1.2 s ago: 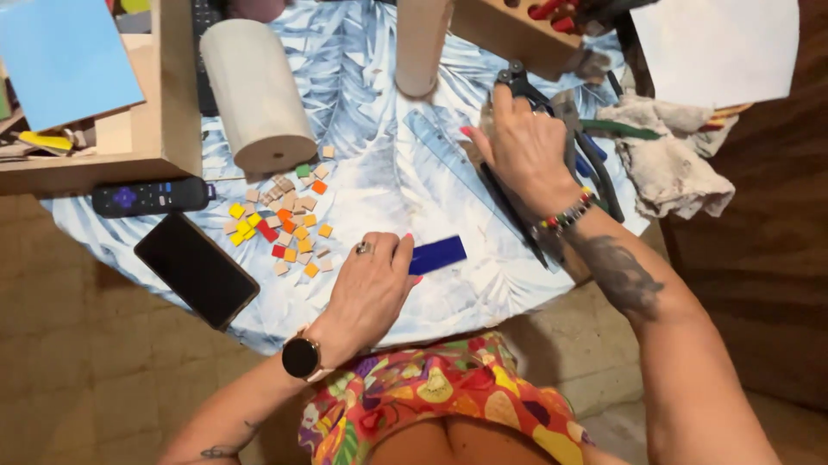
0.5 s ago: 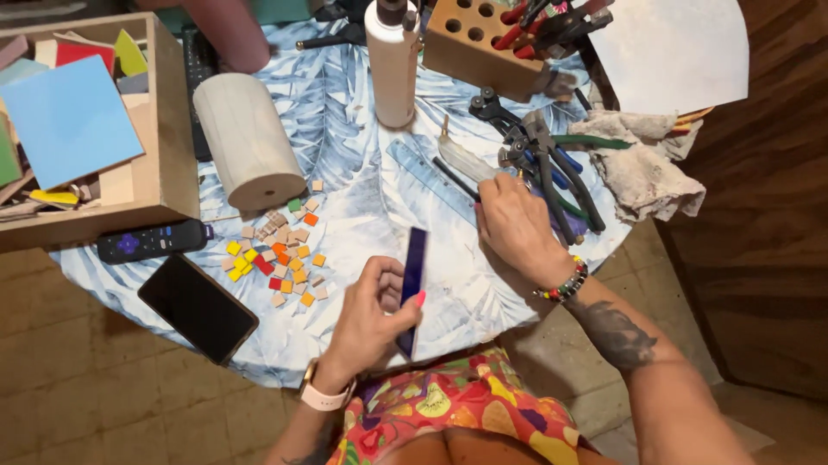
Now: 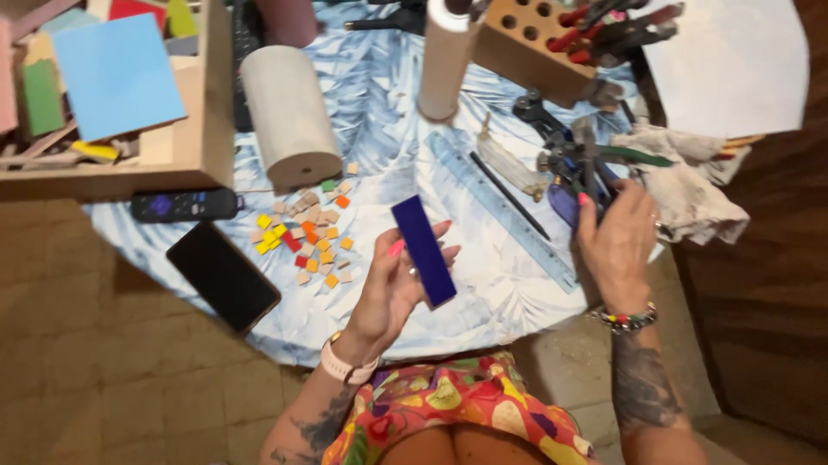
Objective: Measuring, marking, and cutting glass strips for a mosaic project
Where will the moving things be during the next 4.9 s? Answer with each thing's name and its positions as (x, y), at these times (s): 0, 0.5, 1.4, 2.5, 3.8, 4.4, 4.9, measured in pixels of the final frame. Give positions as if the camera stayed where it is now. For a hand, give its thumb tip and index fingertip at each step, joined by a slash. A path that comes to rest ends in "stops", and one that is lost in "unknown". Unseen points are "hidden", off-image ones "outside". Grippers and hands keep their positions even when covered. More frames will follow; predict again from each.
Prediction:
dark blue glass strip: (424, 252) (377, 223) (378, 224) (389, 228) (377, 240) (388, 247) (378, 253)
black-handled glass pliers: (593, 178) (541, 237) (491, 250) (482, 253) (478, 267) (486, 272) (478, 277)
left hand: (396, 245)/(410, 232) (298, 211)/(348, 205) (299, 221)/(348, 208) (313, 224)/(363, 206) (268, 220)/(331, 225) (296, 229)/(354, 227) (283, 252)/(342, 230)
right hand: (582, 198)/(616, 185) (573, 268)/(562, 277) (514, 268)/(501, 270) (505, 267)/(514, 280) (494, 304)/(505, 260) (504, 296)/(493, 275) (495, 300)/(485, 276)

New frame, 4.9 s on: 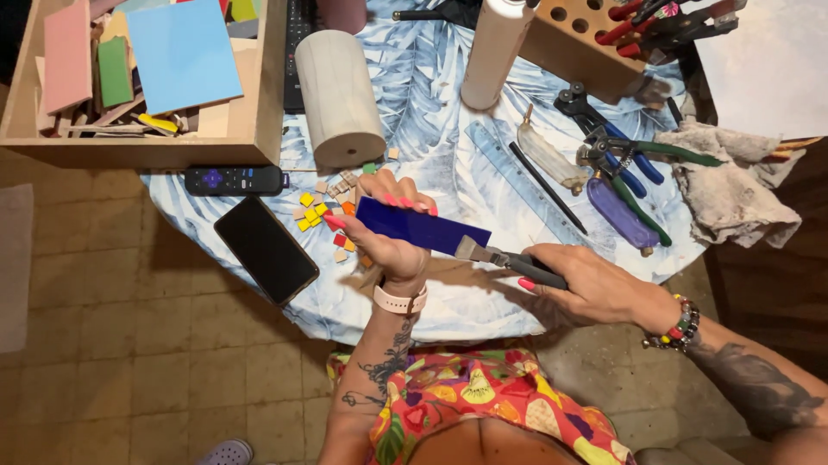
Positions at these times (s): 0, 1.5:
right hand: (529, 285)/(519, 263) (526, 282)/(524, 281)

